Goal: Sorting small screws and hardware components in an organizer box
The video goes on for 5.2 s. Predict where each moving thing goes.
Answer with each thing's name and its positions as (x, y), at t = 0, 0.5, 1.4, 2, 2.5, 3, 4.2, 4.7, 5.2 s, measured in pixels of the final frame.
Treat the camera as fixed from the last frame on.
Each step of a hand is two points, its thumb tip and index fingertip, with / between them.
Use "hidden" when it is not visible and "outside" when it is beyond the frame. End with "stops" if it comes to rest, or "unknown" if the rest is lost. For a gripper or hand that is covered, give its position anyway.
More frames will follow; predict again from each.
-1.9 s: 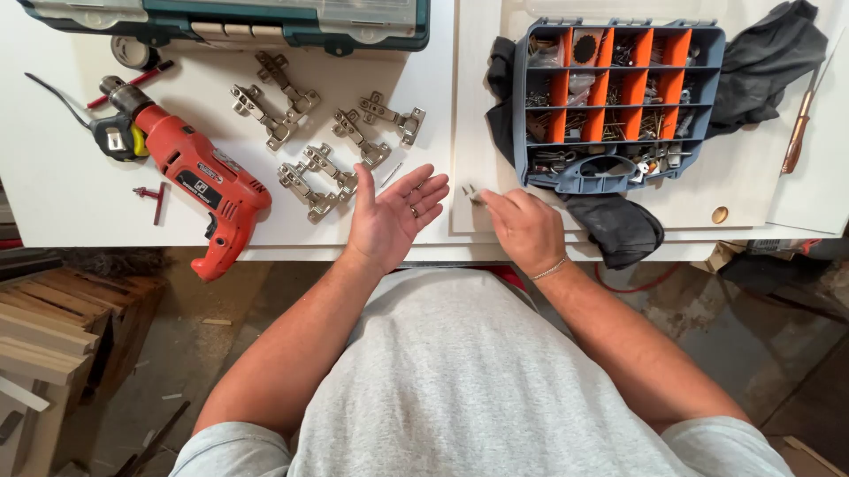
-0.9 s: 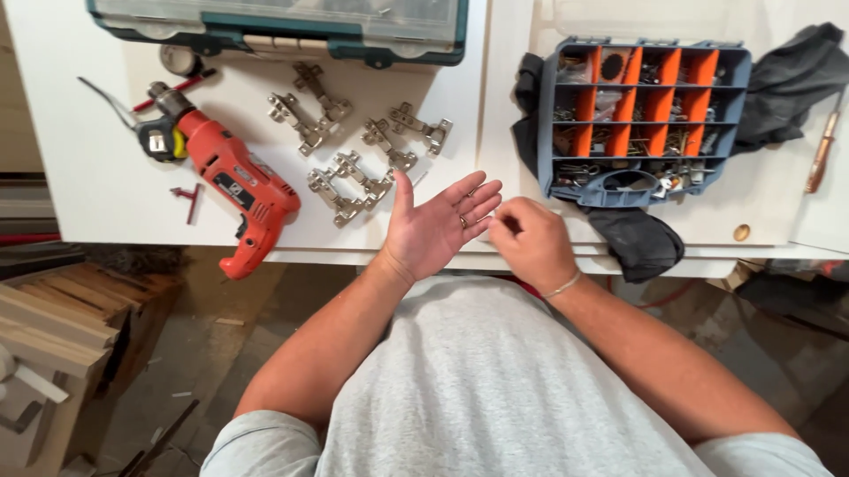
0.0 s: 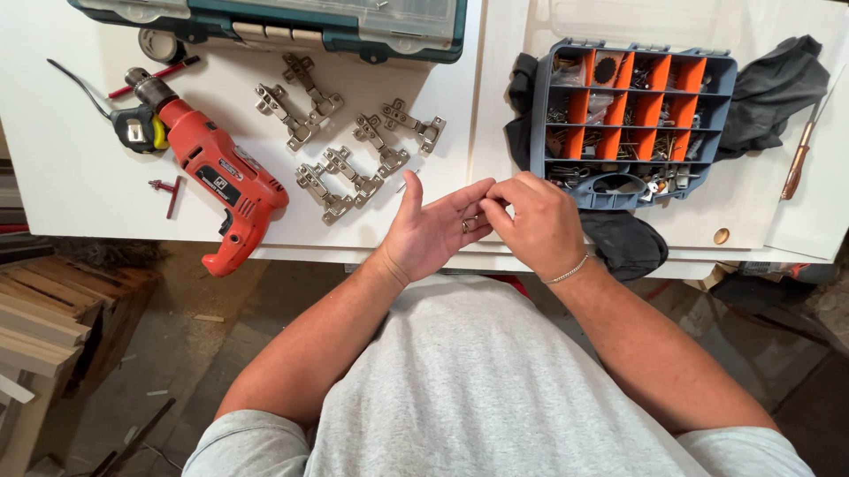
first handful of small screws: (467, 224) (464, 227) (431, 215) (431, 217) hidden hidden hidden hidden hidden
small metal screw: hidden hidden hidden hidden hidden hidden (503, 203) (517, 210) (525, 215)
left hand: (400, 171)/(497, 183) (414, 176)/(498, 187) (373, 165)/(454, 178) (384, 168)/(458, 182) (448, 192)/(447, 212) (481, 194)/(465, 203) (495, 198)/(501, 212) (512, 204)/(512, 214) (525, 210)/(533, 212)
right hand: (485, 196)/(494, 199) (488, 201)/(493, 202) (500, 199)/(500, 193) (490, 199)/(496, 187) (491, 199)/(497, 197) (511, 217)/(516, 218) (540, 210)/(511, 200) (531, 208)/(521, 204) (538, 221)/(539, 205)

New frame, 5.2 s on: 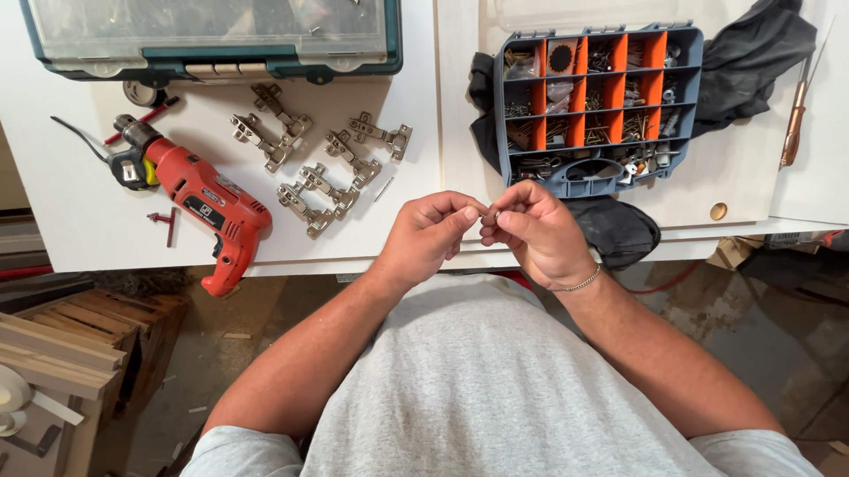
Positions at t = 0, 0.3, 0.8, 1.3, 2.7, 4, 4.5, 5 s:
first handful of small screws: hidden hidden hidden (440, 209) (455, 224) (448, 233) (446, 233) (442, 228)
left hand: (475, 210)/(485, 211) (473, 202)/(480, 198) (463, 199)/(469, 192) (384, 158)/(464, 161) (375, 169)/(481, 173) (376, 174)/(478, 181) (419, 173)/(477, 185) (378, 171)/(465, 180)
right hand: (501, 218)/(501, 202) (499, 208)/(499, 195) (507, 213)/(500, 201) (491, 217)/(484, 207) (482, 195)/(475, 184) (514, 199)/(510, 198) (479, 208)/(479, 203) (472, 213)/(473, 208)

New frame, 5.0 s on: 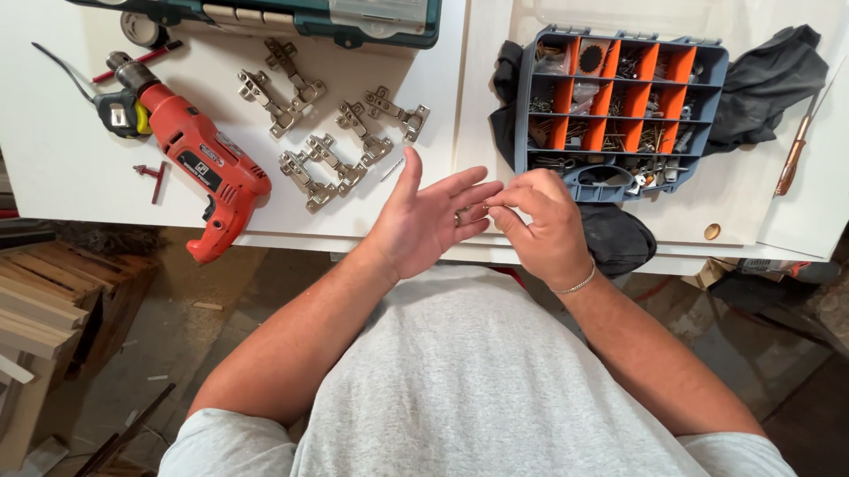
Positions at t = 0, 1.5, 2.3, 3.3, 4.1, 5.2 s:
first handful of small screws: (459, 217) (460, 224) hidden (419, 202) (423, 202) (424, 208)
left hand: (403, 150)/(485, 172) (405, 150)/(496, 174) (449, 174)/(462, 203) (422, 164)/(438, 186) (429, 162)/(444, 183) (430, 167)/(444, 189)
right hand: (491, 206)/(492, 200) (493, 209)/(497, 213) (555, 116)/(542, 106) (545, 115)/(541, 114) (540, 120)/(544, 124) (543, 105)/(543, 103)

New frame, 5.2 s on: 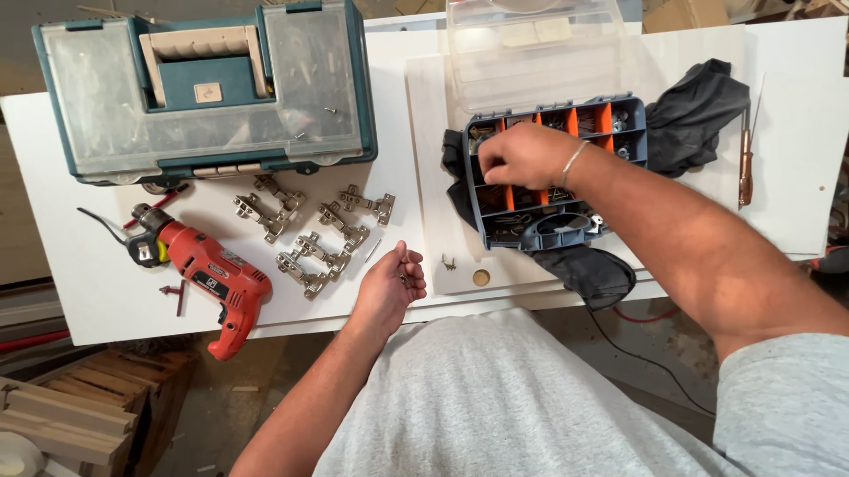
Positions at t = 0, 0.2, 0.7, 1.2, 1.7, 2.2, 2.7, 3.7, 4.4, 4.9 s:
first handful of small screws: (405, 280) (404, 278) hidden hidden hidden hidden (441, 222) stops
second handful of small screws: hidden hidden hidden hidden (518, 269) (519, 265) (494, 273) (481, 302) hidden hidden
small metal screw: hidden hidden hidden hidden hidden hidden hidden (453, 323) (457, 304) (447, 265)
left hand: (402, 244)/(419, 260) (403, 243)/(420, 258) (443, 237)/(442, 233) (470, 209)/(467, 213) (470, 205)/(473, 203) (468, 202)/(472, 197) (484, 256)/(480, 258) (426, 295)/(430, 303) (449, 311)/(447, 310) (437, 264)/(434, 262)
right hand: (486, 175)/(488, 173) (523, 160)/(520, 157) (510, 226)/(502, 247) (506, 256)/(500, 276) (533, 241)/(496, 252) (564, 237)/(502, 237) (559, 239)/(479, 236) (502, 254)/(453, 282) (471, 293)/(465, 299) (472, 281)/(465, 288)

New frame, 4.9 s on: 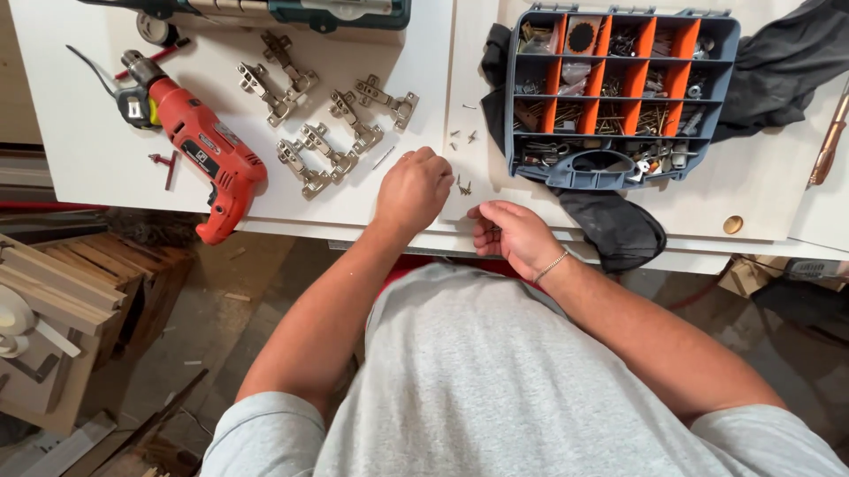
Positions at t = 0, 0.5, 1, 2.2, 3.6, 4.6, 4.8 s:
second handful of small screws: hidden (498, 230) (493, 208) (482, 196) (499, 225) (501, 223) (498, 218)
left hand: (448, 179)/(444, 176) (445, 186)/(446, 182) (435, 190)/(439, 184) (479, 206)/(475, 195) (405, 218)/(404, 221) (438, 181)/(447, 174) (437, 183)/(443, 175)
right hand: (482, 205)/(472, 213) (493, 200)/(476, 212) (559, 161)/(473, 167) (546, 161)/(470, 158) (523, 185)/(476, 202) (542, 181)/(480, 190) (562, 176)/(479, 180)

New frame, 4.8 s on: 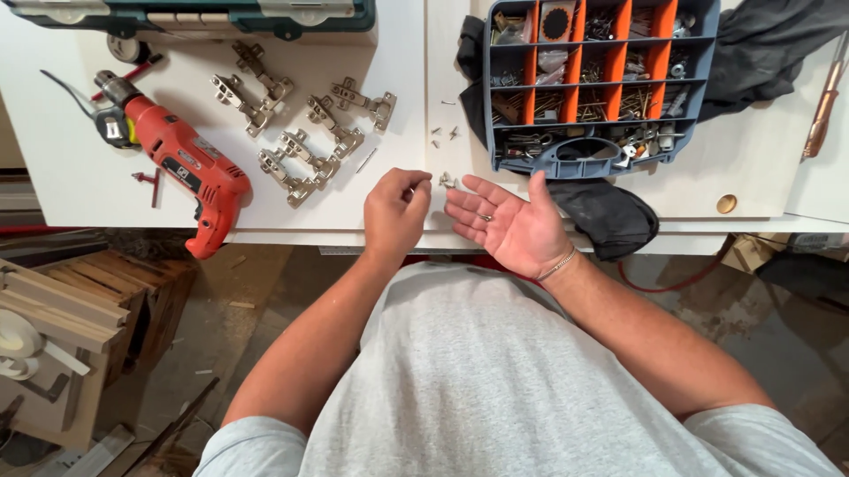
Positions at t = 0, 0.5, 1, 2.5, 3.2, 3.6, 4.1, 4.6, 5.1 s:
second handful of small screws: (486, 217) (477, 212) (471, 227) hidden hidden hidden hidden hidden hidden
left hand: (422, 186)/(427, 178) (468, 214)/(467, 201) (469, 230)/(463, 226) (478, 217)/(477, 214) (469, 179)/(474, 178) (446, 159)/(447, 164) (447, 184)/(445, 188) (463, 163)/(462, 166) (463, 183)/(464, 182)
right hand: (547, 171)/(464, 180) (560, 164)/(456, 168) (516, 179)/(438, 185) (515, 161)/(454, 171) (467, 182)/(466, 192) (605, 40)/(601, 57) outside/(525, 12) (548, 122)/(446, 121) (509, 142)/(451, 112)

